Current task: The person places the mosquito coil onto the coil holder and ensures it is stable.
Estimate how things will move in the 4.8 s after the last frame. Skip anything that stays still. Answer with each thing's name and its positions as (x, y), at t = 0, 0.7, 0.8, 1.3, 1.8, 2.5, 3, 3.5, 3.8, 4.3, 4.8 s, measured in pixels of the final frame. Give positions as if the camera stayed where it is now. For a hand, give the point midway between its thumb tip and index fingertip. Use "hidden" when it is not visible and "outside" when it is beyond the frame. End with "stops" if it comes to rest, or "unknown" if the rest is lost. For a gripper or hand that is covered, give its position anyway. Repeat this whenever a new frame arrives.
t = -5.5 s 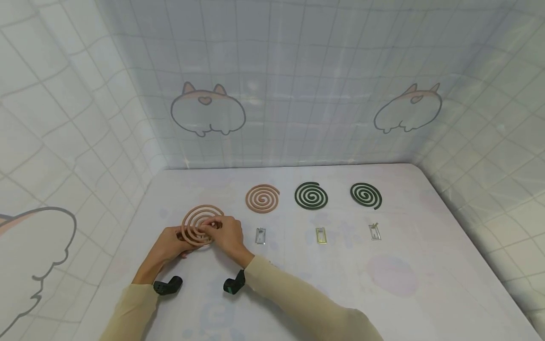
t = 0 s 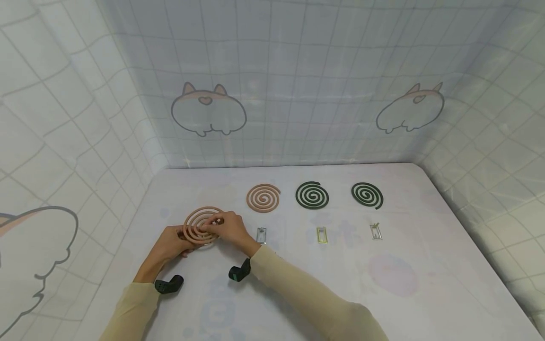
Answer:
left hand: (189, 242) (188, 242) (188, 242) (188, 236) (186, 232) (185, 232) (184, 233) (177, 232) (176, 231) (192, 226) (219, 229)
right hand: (193, 229) (193, 230) (193, 230) (194, 230) (194, 230) (196, 228) (200, 227) (203, 223) (209, 221) (222, 214) (237, 209)

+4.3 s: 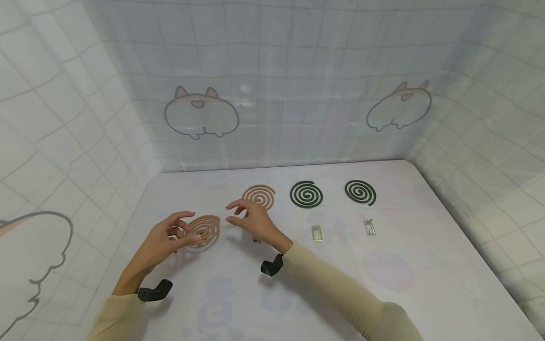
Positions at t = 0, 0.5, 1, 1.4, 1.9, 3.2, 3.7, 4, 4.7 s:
left hand: (187, 228) (214, 230) (234, 232) (240, 232) (245, 234) stops
right hand: (217, 215) (232, 210) (246, 206) (254, 203) (258, 202) (260, 195) stops

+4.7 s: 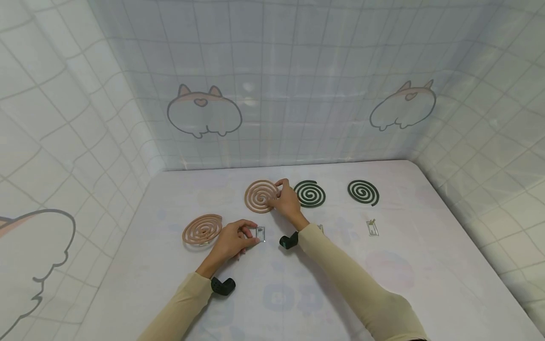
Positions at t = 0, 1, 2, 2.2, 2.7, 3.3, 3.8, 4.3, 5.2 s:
orange-brown mosquito coil: (261, 196) (262, 197) (260, 199) (260, 199) (259, 205) (260, 213) (259, 220) stops
right hand: (264, 193) (256, 198) (256, 198) (256, 199) (256, 204) (258, 213) (257, 219) (255, 223) (254, 223)

